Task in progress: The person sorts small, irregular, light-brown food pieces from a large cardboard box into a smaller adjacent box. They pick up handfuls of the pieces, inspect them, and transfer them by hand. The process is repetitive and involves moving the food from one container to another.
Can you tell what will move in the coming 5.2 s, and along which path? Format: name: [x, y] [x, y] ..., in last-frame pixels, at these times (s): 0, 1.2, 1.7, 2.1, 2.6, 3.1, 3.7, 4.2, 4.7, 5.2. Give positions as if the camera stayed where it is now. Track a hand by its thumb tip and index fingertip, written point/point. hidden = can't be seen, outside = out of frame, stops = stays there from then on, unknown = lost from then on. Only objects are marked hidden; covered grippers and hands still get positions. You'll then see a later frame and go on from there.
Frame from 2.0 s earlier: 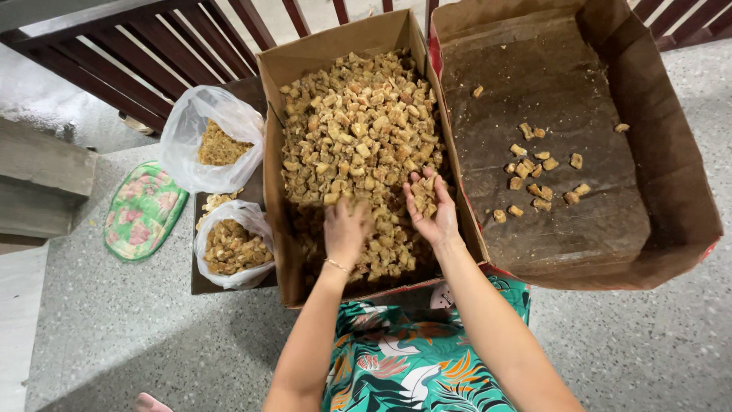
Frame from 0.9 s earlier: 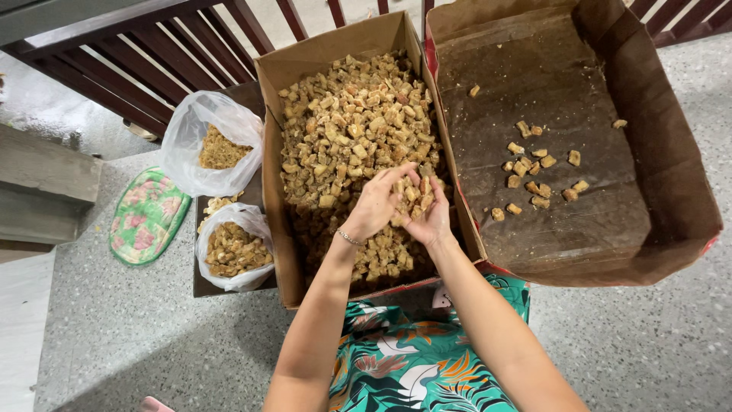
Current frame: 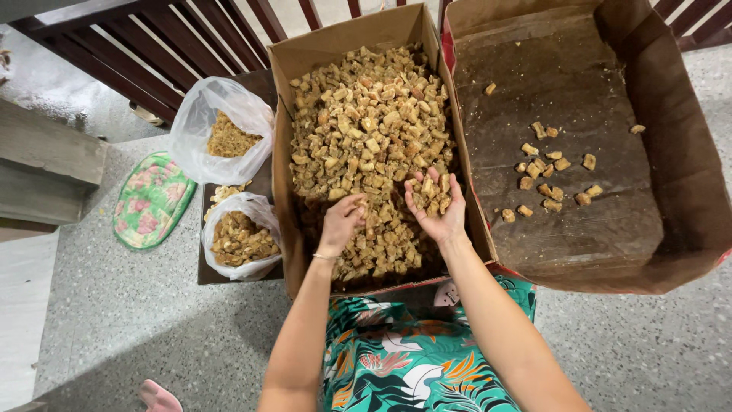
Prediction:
handful of light-brown food pieces: [432, 195] [425, 199] [436, 196] [562, 152] hidden hidden hidden hidden hidden hidden
handful of light-brown food pieces: hidden hidden hidden hidden hidden [384, 187] [422, 201] [417, 202] [420, 199] [435, 193]
left hand: [364, 208]/[365, 194] [417, 183]/[416, 171] [347, 201]/[342, 188] [373, 205]/[330, 173] [366, 210]/[343, 185] [389, 198]/[389, 175] [408, 182]/[430, 159] [394, 194]/[393, 185] [402, 196]/[406, 183] [390, 214]/[380, 183]
right hand: [452, 175]/[432, 169] [437, 179]/[422, 175] [444, 173]/[428, 172] [554, 138]/[566, 132] [417, 173]/[414, 172] [423, 179]/[405, 181] [440, 173]/[407, 170] [440, 174]/[408, 169] [453, 173]/[411, 166] [461, 177]/[441, 164]

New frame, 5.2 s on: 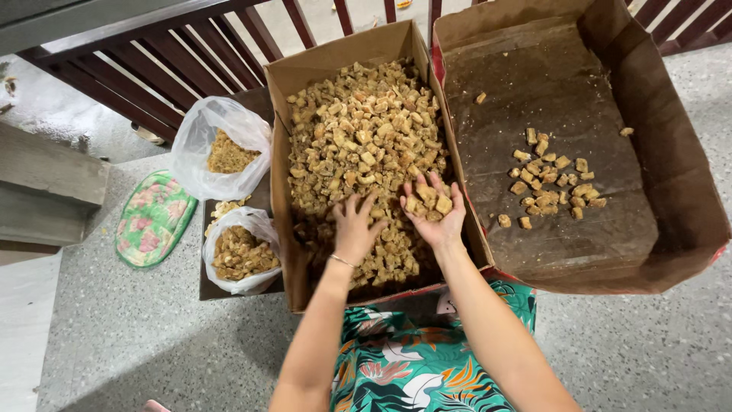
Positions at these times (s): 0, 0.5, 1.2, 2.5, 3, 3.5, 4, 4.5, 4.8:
handful of light-brown food pieces: [429, 201] [421, 204] [417, 205] [409, 207] [409, 210] [404, 221] [405, 213] [417, 201] [536, 165]
left hand: [385, 224]/[374, 193] [386, 217]/[376, 207] [398, 186]/[405, 164] [383, 178]/[391, 178] [388, 189]/[390, 178] [399, 200]/[400, 192] [384, 182]/[389, 184] [386, 211]/[373, 187] [416, 259]/[393, 210]
right hand: [453, 185]/[433, 173] [441, 184]/[424, 175] [437, 182]/[409, 172] [425, 185]/[400, 179] [424, 188]/[405, 178] [409, 190]/[396, 192] [412, 192]/[398, 188] [432, 180]/[414, 168] [559, 139]/[545, 140]

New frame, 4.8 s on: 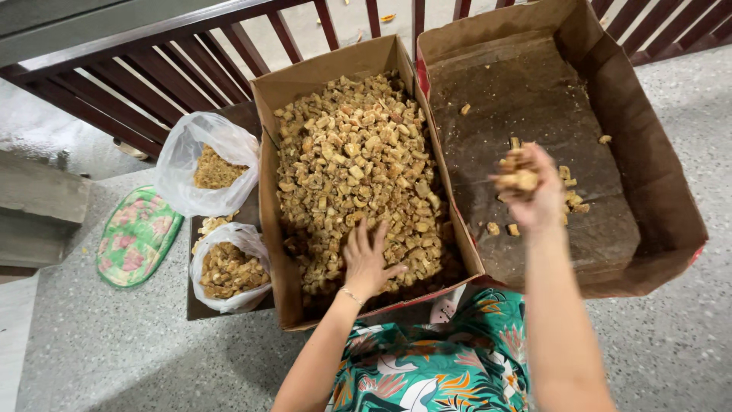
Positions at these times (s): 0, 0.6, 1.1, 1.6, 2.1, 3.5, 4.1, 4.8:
handful of light-brown food pieces: hidden hidden [331, 209] [405, 220] [387, 219] [387, 217] [397, 220] [407, 215]
left hand: [406, 269]/[382, 221] [389, 254]/[394, 229] [346, 207]/[336, 193] [368, 194]/[378, 191] [361, 196]/[374, 199] [378, 219]/[377, 201] [403, 228]/[406, 197] [348, 153]/[345, 143]
right hand: [537, 148]/[524, 149] [465, 169]/[467, 161] [403, 200]/[395, 199] [420, 194]/[391, 189] [399, 200]/[377, 198] [406, 200]/[393, 199] [413, 198]/[392, 201] [424, 193]/[403, 198]

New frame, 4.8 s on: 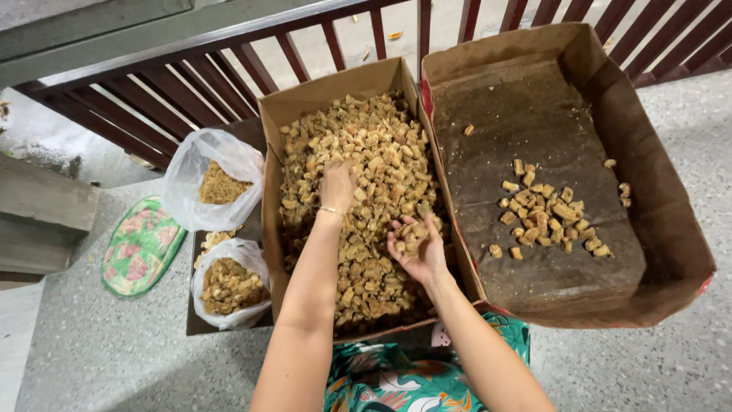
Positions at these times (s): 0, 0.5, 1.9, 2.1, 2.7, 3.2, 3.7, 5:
handful of light-brown food pieces: [412, 237] [406, 239] [416, 239] [418, 236] [405, 233] [398, 244] [394, 246] [391, 246]
left hand: [355, 173]/[352, 162] [340, 186]/[342, 181] [386, 205]/[370, 170] [389, 233]/[375, 203] [351, 224]/[360, 224] [371, 224]/[371, 207] [377, 227]/[379, 208] [377, 268]/[371, 253]
right hand: [429, 215]/[408, 220] [414, 218]/[404, 219] [434, 217]/[416, 217] [436, 216]/[419, 217] [424, 211]/[403, 207] [415, 220]/[393, 211] [409, 218]/[381, 218] [407, 222]/[384, 221]

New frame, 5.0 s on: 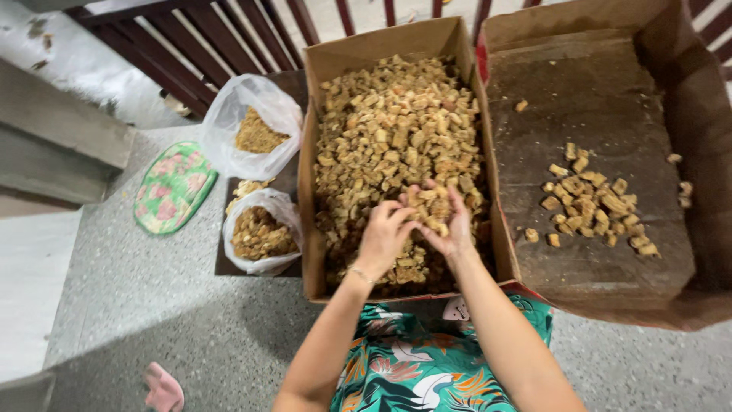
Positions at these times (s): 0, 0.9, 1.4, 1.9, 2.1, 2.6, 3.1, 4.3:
left hand: [416, 226]/[412, 211] [237, 200]/[234, 194] [411, 207]/[414, 188] [440, 235]/[441, 219] [433, 236]/[439, 222] [423, 195]/[421, 202] [421, 195]/[426, 195] [412, 238]/[399, 210]
right hand: [451, 185]/[427, 182] [461, 186]/[439, 185] [460, 190]/[437, 179] [463, 190]/[440, 181] [461, 190]/[439, 181] [447, 192]/[420, 192] [456, 189]/[428, 190] [528, 178]/[540, 163]

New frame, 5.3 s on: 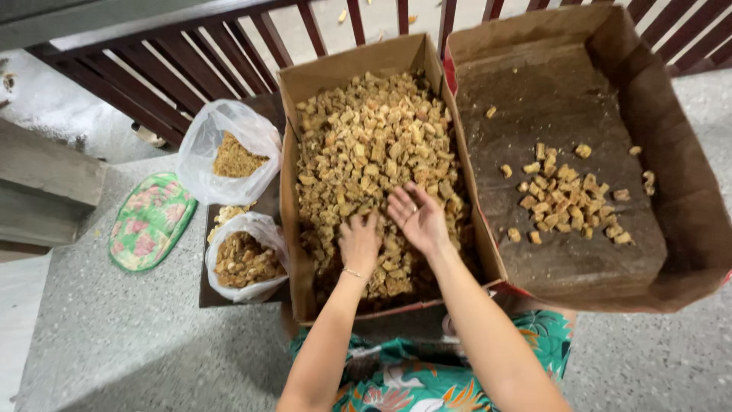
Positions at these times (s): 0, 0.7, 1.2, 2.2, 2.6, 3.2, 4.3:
left hand: [381, 246]/[375, 218] [394, 196]/[399, 181] [403, 199]/[410, 186] [369, 209]/[369, 222] [392, 187]/[405, 185] [420, 224]/[405, 204] [402, 220]/[405, 204]
right hand: [416, 187]/[406, 185] [455, 187]/[424, 176] [456, 186]/[421, 175] [451, 188]/[430, 181] [436, 190]/[410, 182] [441, 188]/[411, 182] [445, 187]/[411, 181]

